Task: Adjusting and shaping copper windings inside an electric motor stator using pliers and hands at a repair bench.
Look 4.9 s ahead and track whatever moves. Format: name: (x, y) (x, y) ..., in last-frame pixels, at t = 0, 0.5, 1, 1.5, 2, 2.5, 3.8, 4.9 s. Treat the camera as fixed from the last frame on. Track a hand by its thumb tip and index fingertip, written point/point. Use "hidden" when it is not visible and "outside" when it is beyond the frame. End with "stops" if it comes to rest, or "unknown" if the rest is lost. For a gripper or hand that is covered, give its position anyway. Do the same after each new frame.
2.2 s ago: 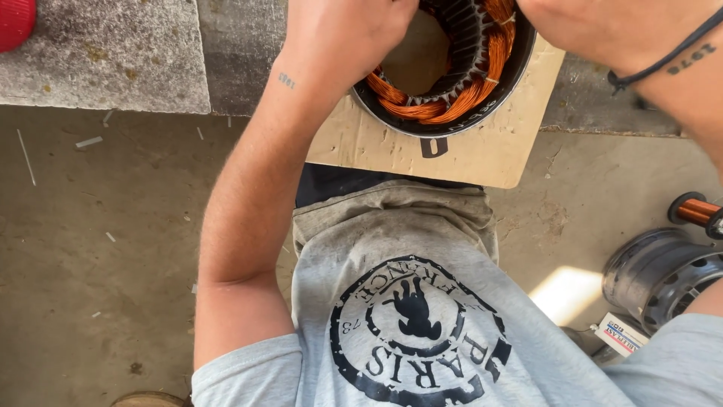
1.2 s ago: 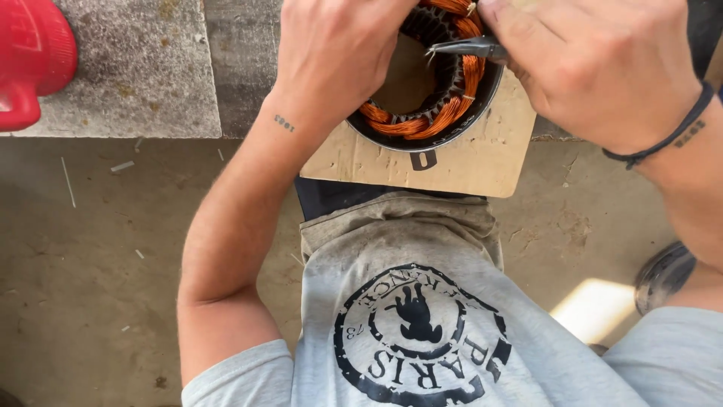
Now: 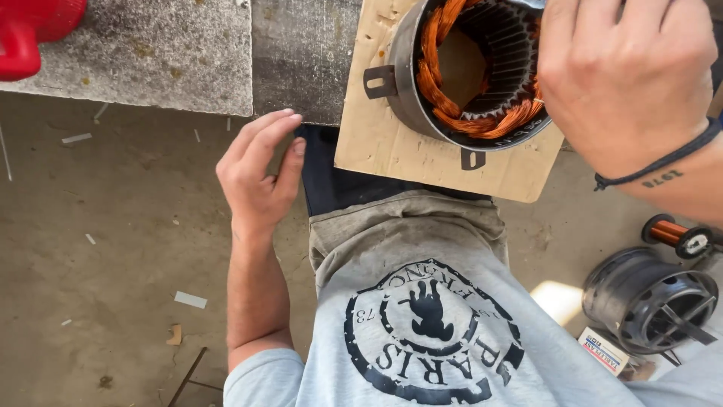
motor stator with copper windings: (474, 66) (474, 66) (474, 66) (474, 66) (474, 66) (488, 59) (552, 48) (564, 40)
needle-nose pliers: hidden hidden outside (453, 188) (561, 97) (570, 47) (569, 108) (565, 31)
left hand: (298, 137)/(298, 119) (323, 138)/(328, 128) (331, 144)/(334, 136) (418, 202)/(426, 168) (313, 97)/(325, 65) outside (528, 80)/(549, 23) outside

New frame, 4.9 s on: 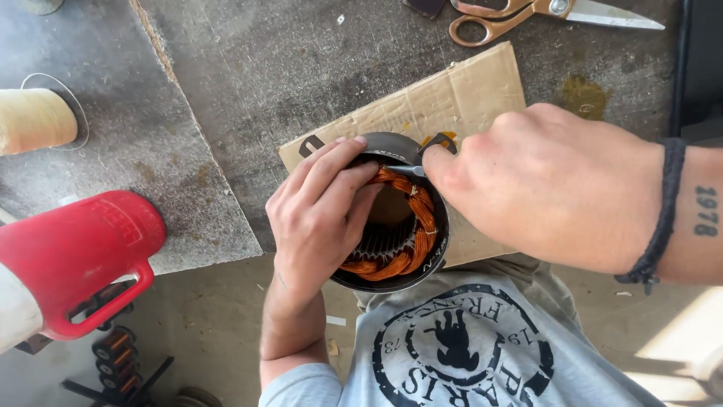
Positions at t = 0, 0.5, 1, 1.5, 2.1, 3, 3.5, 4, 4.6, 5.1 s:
motor stator with copper windings: (384, 215) (378, 223) (376, 233) (371, 235) (369, 233) (370, 206) (379, 205) (377, 233) (345, 278) (353, 265)
needle-nose pliers: (416, 171) (412, 171) (417, 175) (427, 142) (471, 194) (460, 255) (467, 247) (465, 190) (390, 209) (389, 182)
cardboard sheet: (418, 170) (418, 170) (418, 170) (418, 170) (418, 170) (418, 170) (422, 171) (405, 164) stops
left hand: (378, 175)/(373, 169) (374, 180)/(363, 181) (374, 185)/(361, 183) (372, 185)/(365, 174) (370, 187)/(376, 171) (267, 228)/(264, 184) (288, 215)/(313, 165) (325, 297)/(302, 251) (343, 295)/(301, 261) (324, 228)/(322, 217)
right hand: (494, 174)/(476, 180) (490, 173)/(479, 178) (475, 185)/(432, 164) (444, 164)/(427, 136) (479, 216)/(461, 190) (430, 276)/(454, 237) (445, 257)/(468, 214) (449, 194)/(429, 161) (416, 191)/(399, 197) (433, 163)/(417, 172)

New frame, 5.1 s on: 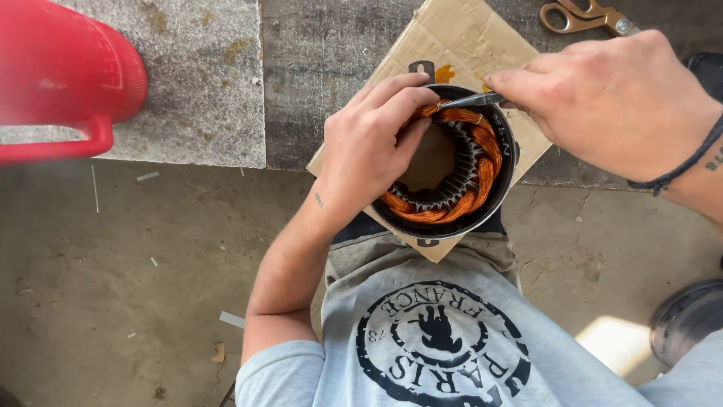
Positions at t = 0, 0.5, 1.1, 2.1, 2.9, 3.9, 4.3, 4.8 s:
needle-nose pliers: (483, 99) (473, 100) (514, 66) (451, 118) (442, 119) (488, 107) (484, 155) (512, 133)
left hand: (422, 113)/(432, 97) (421, 111)/(433, 100) (421, 110)/(430, 99) (416, 137)/(421, 100) (399, 121)/(417, 103) (407, 116)/(424, 99) (451, 164)/(462, 146) (383, 142)/(387, 112)
right hand: (543, 85)/(521, 92) (533, 77)/(504, 89) (513, 84)/(498, 67) (475, 109)/(466, 98) (460, 107)/(462, 99) (494, 75)/(495, 75) (498, 125)/(483, 121) (537, 150)/(540, 133)

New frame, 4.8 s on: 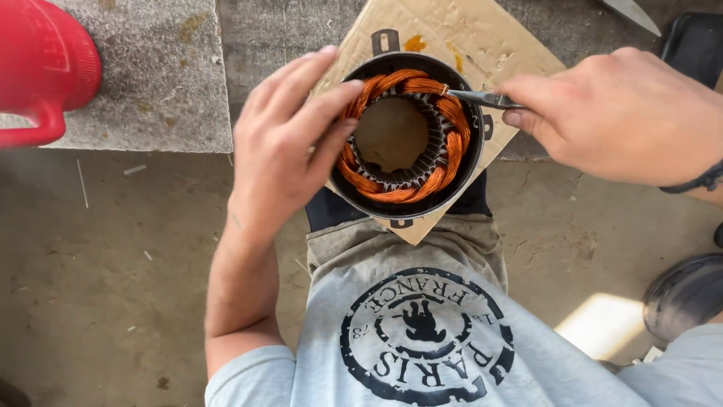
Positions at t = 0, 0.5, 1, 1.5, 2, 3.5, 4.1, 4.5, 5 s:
motor stator with copper windings: (399, 136) (406, 137) (402, 135) (406, 133) (405, 133) (412, 139) (419, 135) (420, 126) (409, 139)
needle-nose pliers: (493, 101) (490, 95) (490, 93) (490, 93) (494, 99) (460, 94) (467, 89) (466, 97) (463, 98)
left hand: (351, 112)/(352, 78) (446, 86)/(438, 79) (445, 84)/(440, 76) (462, 103)/(475, 68) (346, 60)/(353, 4) (428, 83)/(432, 74) (435, 78)/(428, 83) (433, 71)/(432, 76) (426, 83)/(427, 83)
right hand: (519, 117)/(522, 100) (520, 111)/(544, 100) (507, 107)/(500, 84) (500, 110)/(486, 77) (515, 123)/(490, 82) (523, 114)/(500, 100) (531, 93)/(519, 101) (537, 114)/(515, 106) (536, 125)/(504, 103)

